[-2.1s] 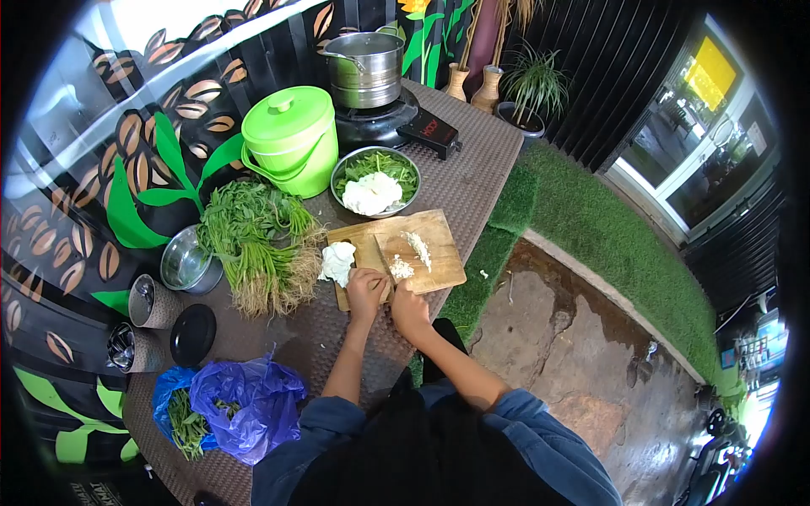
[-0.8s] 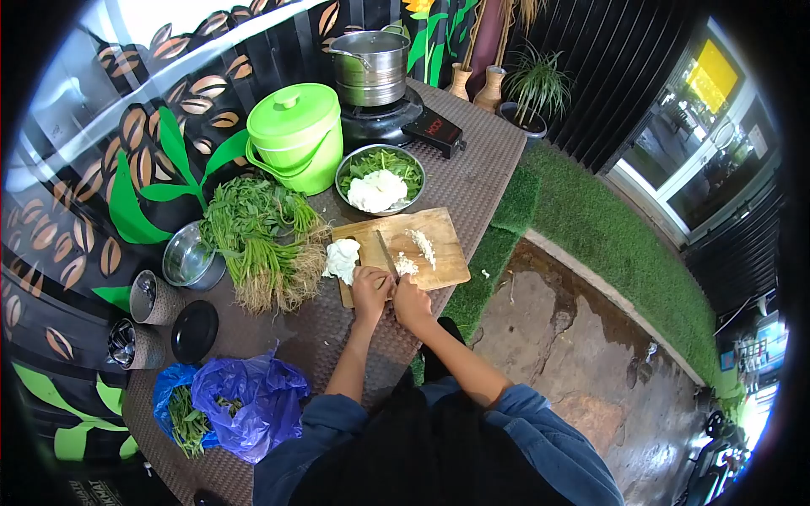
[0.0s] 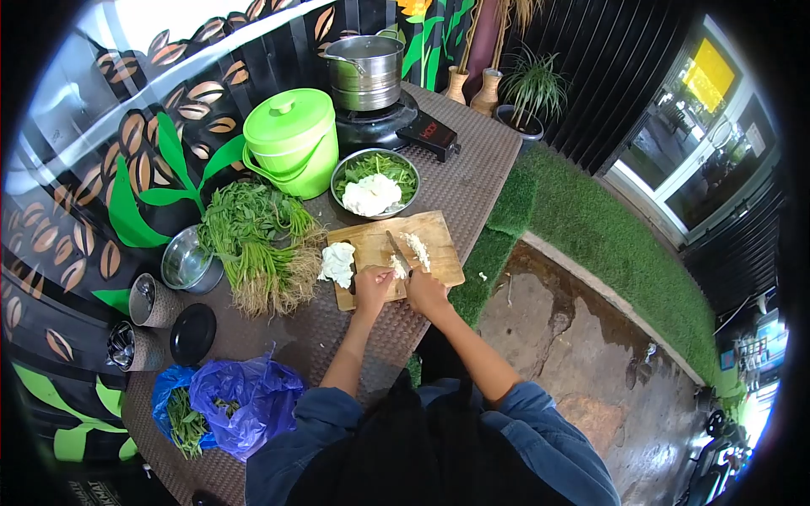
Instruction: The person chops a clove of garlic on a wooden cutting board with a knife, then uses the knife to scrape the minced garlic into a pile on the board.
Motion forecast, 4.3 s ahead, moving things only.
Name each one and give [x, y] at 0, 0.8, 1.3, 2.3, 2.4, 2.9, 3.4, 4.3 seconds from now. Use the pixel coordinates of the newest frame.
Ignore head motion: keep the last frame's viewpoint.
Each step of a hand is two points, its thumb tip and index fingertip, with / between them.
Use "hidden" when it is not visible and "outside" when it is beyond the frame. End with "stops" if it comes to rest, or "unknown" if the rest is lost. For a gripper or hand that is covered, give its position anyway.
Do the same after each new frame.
right hand: [406, 276]/[419, 276] [403, 278]/[415, 276] [405, 288]/[414, 283] [409, 278]/[421, 277] [409, 284]/[420, 282] [406, 283]/[417, 282] [407, 280]/[416, 278] [424, 274]/[434, 277]

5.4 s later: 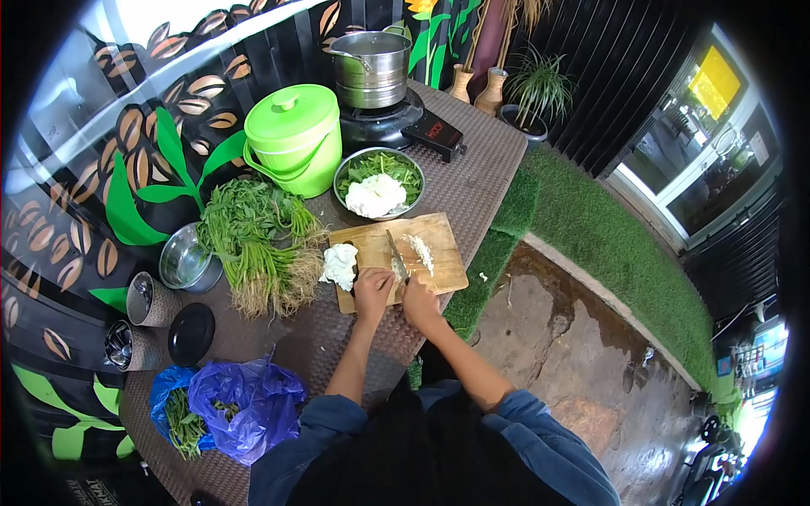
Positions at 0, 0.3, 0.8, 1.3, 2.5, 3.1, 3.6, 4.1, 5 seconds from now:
right hand: [403, 283]/[416, 282] [402, 287]/[413, 284] [405, 280]/[418, 278] [406, 287]/[415, 284] [400, 289]/[410, 287] [423, 280]/[432, 278] [425, 282]/[436, 281] [412, 285]/[424, 283] [411, 287]/[418, 284]

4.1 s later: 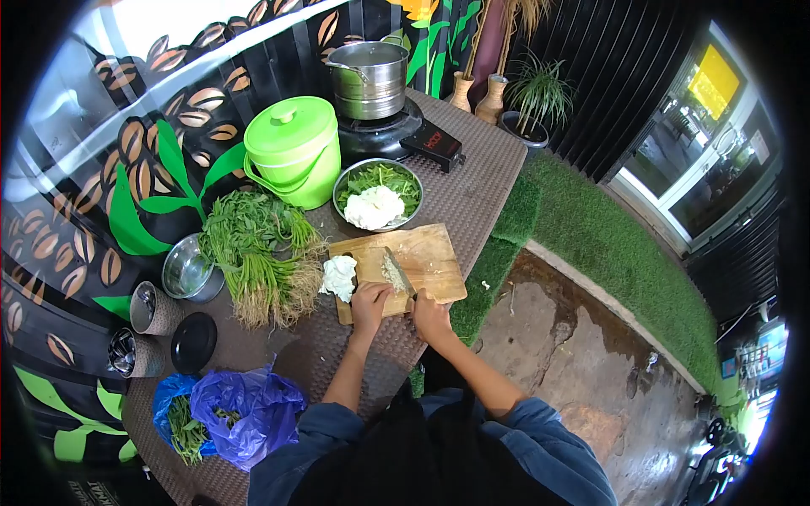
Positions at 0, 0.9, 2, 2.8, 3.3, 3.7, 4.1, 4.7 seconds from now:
left hand: [390, 287]/[389, 281] [390, 289]/[389, 283] [391, 288]/[390, 283] [392, 288]/[390, 285] [391, 286]/[389, 283] [392, 288]/[391, 284] [392, 292]/[387, 288] [421, 292]/[388, 266]
right hand: [410, 297]/[422, 295] [409, 299]/[416, 295] [399, 302]/[409, 298] [414, 290]/[425, 286] [412, 296]/[422, 292] [409, 303]/[417, 300] [419, 291]/[419, 307] [432, 297]/[429, 313]

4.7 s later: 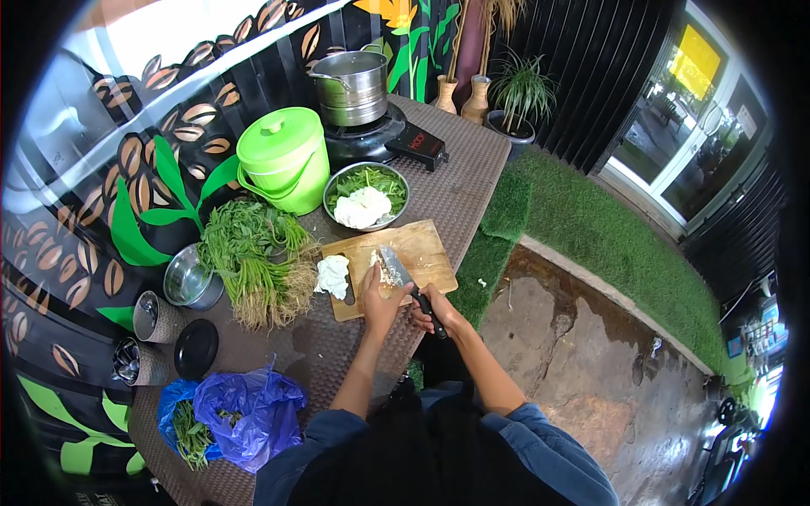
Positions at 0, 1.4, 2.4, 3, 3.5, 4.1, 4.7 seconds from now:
black-handled kitchen knife: [404, 277] [411, 293] [411, 280] [415, 282] [425, 286] [420, 286] [409, 280]
left hand: [410, 283]/[378, 261] [410, 272]/[389, 249] [419, 275]/[379, 244] [412, 268]/[373, 236] [387, 257]/[375, 249] [384, 267]/[379, 262] [351, 279]/[330, 264]
right hand: [421, 286]/[419, 302] [423, 305]/[428, 316] [425, 302]/[436, 297] [432, 306]/[444, 302] [441, 310]/[453, 306] [436, 309]/[448, 306] [424, 299]/[438, 296]

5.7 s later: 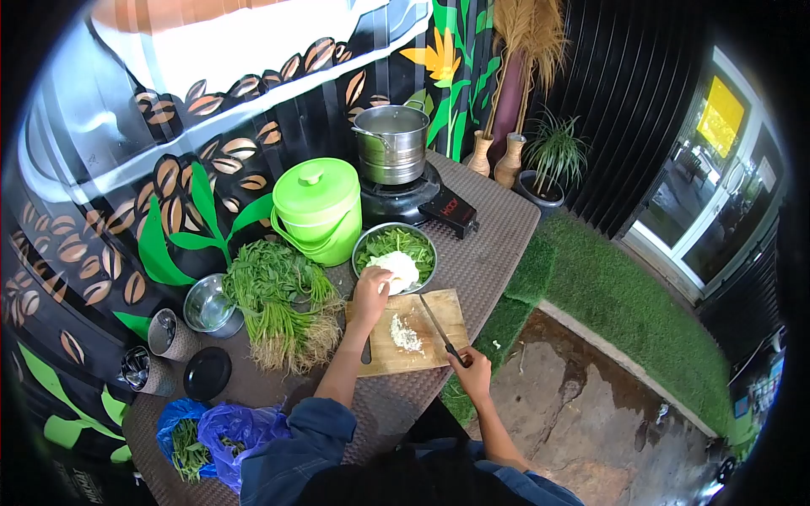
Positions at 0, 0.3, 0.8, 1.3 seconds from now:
black-handled kitchen knife: [442, 333] [452, 326] [463, 327] [518, 280]
wooden cutting board: [408, 333] [408, 333] [418, 342] [442, 301]
chopped garlic: [405, 334] [405, 334] [421, 344] [452, 300]
left hand: [388, 280]/[392, 270] [378, 312]/[375, 299] [377, 357]/[359, 346] [401, 319]/[388, 291]
right hand: [449, 352]/[459, 354] [456, 340]/[466, 341] [467, 339]/[472, 338] [523, 291]/[522, 304]

